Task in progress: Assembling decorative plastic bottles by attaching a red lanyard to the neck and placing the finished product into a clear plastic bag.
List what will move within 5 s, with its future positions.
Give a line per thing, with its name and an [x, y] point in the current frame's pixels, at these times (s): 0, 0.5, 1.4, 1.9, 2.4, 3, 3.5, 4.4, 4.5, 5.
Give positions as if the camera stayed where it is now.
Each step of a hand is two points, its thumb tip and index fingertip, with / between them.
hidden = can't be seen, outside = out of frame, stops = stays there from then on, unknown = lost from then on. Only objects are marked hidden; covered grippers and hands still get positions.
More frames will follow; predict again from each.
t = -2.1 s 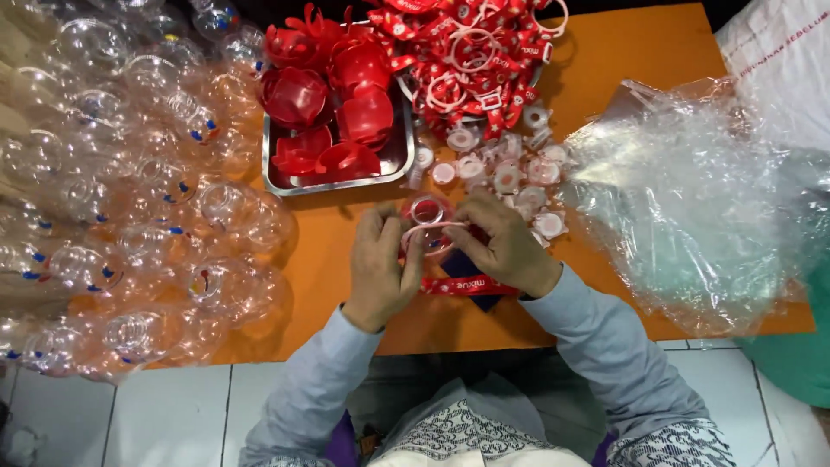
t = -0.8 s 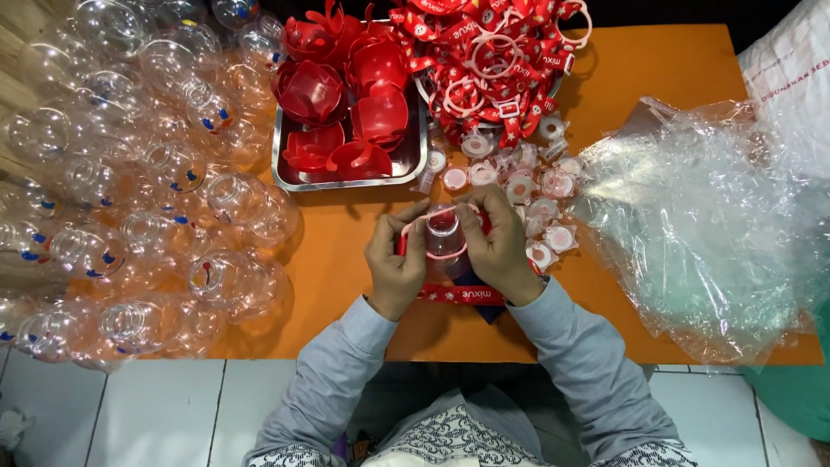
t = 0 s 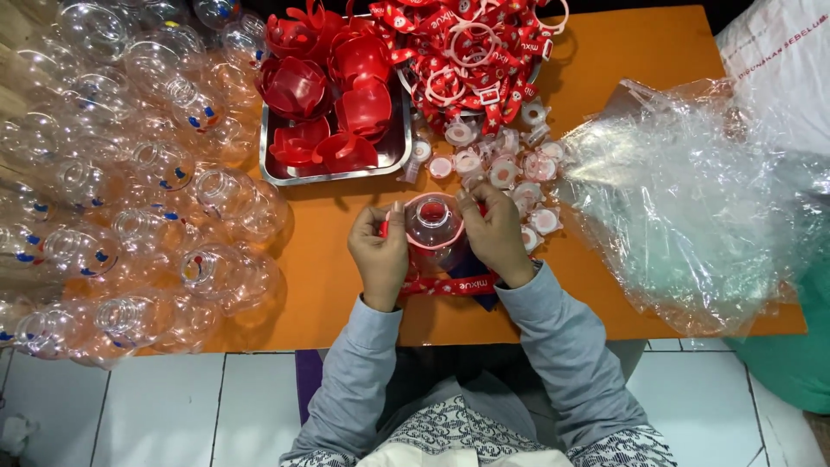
clear plastic bottle with red collar: [433, 224] [433, 224] [433, 225] [433, 198] [436, 198] [438, 201] stops
left hand: [394, 208]/[395, 226] [399, 217]/[397, 235] [435, 249]/[398, 198] [441, 223]/[428, 181] [443, 222]/[424, 177] [441, 227]/[425, 175] [445, 235]/[422, 175] [445, 240]/[418, 174] stops
right hand: [460, 192]/[465, 214] [465, 214]/[465, 225] [471, 201]/[467, 220] [474, 178]/[469, 186] [464, 199]/[464, 163] [464, 209]/[456, 180] [511, 179]/[504, 162] [501, 180]/[493, 172] [510, 176]/[500, 170] [549, 160]/[558, 147]

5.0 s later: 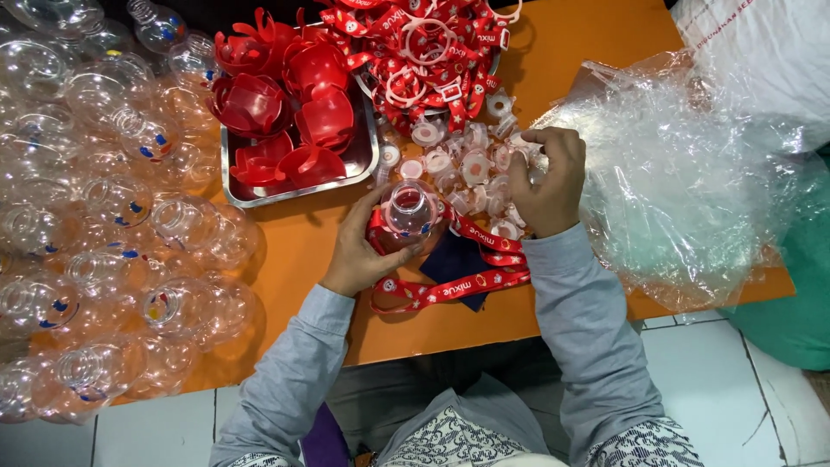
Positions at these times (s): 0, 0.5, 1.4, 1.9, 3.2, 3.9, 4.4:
right hand: [517, 155]/[524, 140] [467, 181]/[481, 165] [464, 174]/[486, 155] [468, 167]/[482, 143] [393, 232]/[382, 161] [386, 219]/[384, 181] [391, 230]/[387, 138]

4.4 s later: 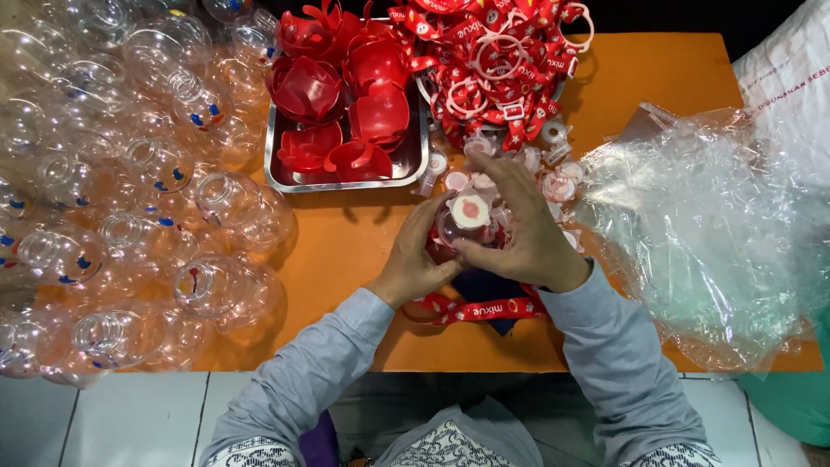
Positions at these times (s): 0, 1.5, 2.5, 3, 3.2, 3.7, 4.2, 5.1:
right hand: [450, 247]/[468, 153] [454, 232]/[498, 145] [462, 232]/[493, 156] [456, 232]/[488, 157] [460, 231]/[494, 146] [465, 234]/[498, 147] [465, 235]/[496, 143] [461, 232]/[498, 155]

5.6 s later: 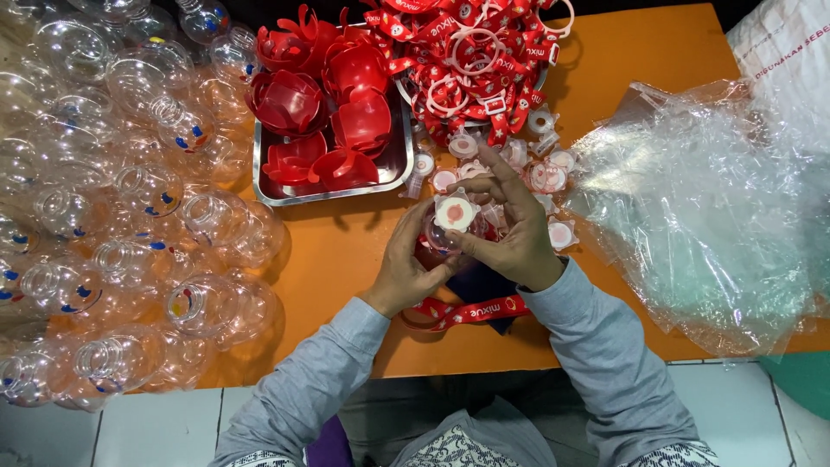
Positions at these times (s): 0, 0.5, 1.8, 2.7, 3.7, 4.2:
right hand: [443, 236]/[479, 144] [449, 236]/[477, 154] [434, 245]/[455, 151] [423, 243]/[441, 167] [423, 245]/[451, 161] [430, 241]/[460, 165]

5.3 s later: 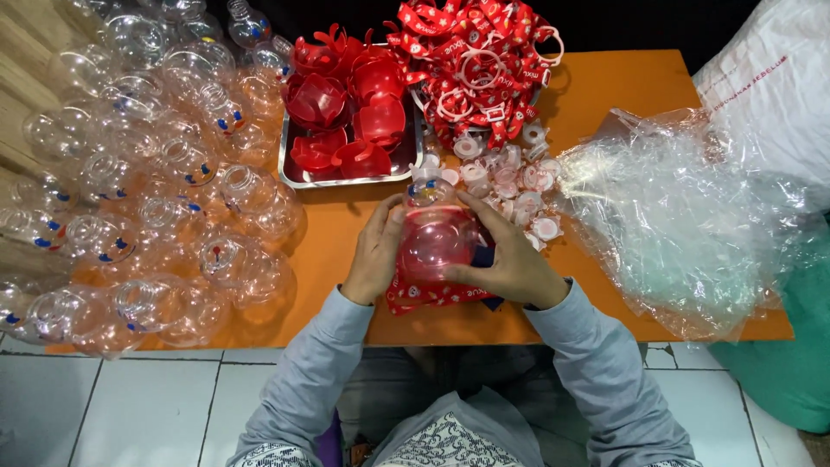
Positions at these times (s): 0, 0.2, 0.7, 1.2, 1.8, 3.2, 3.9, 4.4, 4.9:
clear plastic bottle with red collar: [436, 233] [443, 231] [429, 201] stops
red printed lanyard with ring: [441, 294] [451, 292] [444, 289] [445, 284] [447, 282] [459, 281] stops
clear plastic bag: hidden hidden hidden hidden hidden [683, 226] [567, 252] [561, 259] [552, 209]
left hand: [400, 209]/[406, 195] [417, 245]/[402, 179] [398, 199]/[415, 191] [399, 224]/[406, 198] [392, 214]/[395, 196] [585, 304]/[580, 241] [497, 236]/[531, 220] [478, 241]/[477, 229] [454, 254]/[461, 235]
right hand: [441, 280]/[453, 195] [464, 211]/[464, 236] [450, 166]/[449, 215] [475, 192]/[470, 205] [478, 207]/[477, 190] [686, 243]/[684, 235] [665, 255]/[707, 234] [642, 258]/[651, 240] [613, 253]/[613, 245]

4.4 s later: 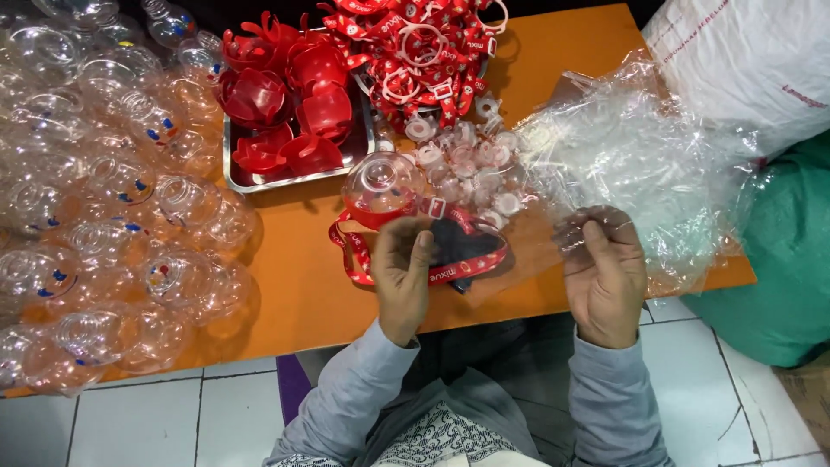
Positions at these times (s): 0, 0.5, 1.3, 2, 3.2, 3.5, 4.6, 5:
clear plastic bag: [512, 240] [492, 193] [485, 254] [439, 214] [388, 152] [372, 140] [337, 92] [333, 98]
left hand: [425, 233]/[425, 220] [400, 251]/[409, 229] [417, 233]/[425, 249] [361, 241]/[364, 213] [328, 188]/[328, 190] [335, 171]/[333, 163] [342, 168]/[345, 158] [346, 171]/[349, 163]
right hand: [593, 229]/[599, 210] [555, 232]/[554, 224] [530, 246]/[490, 225] [526, 204]/[419, 206] [397, 163]/[396, 155] [396, 164]/[398, 149] [392, 149]/[395, 161] [378, 196]/[391, 124]

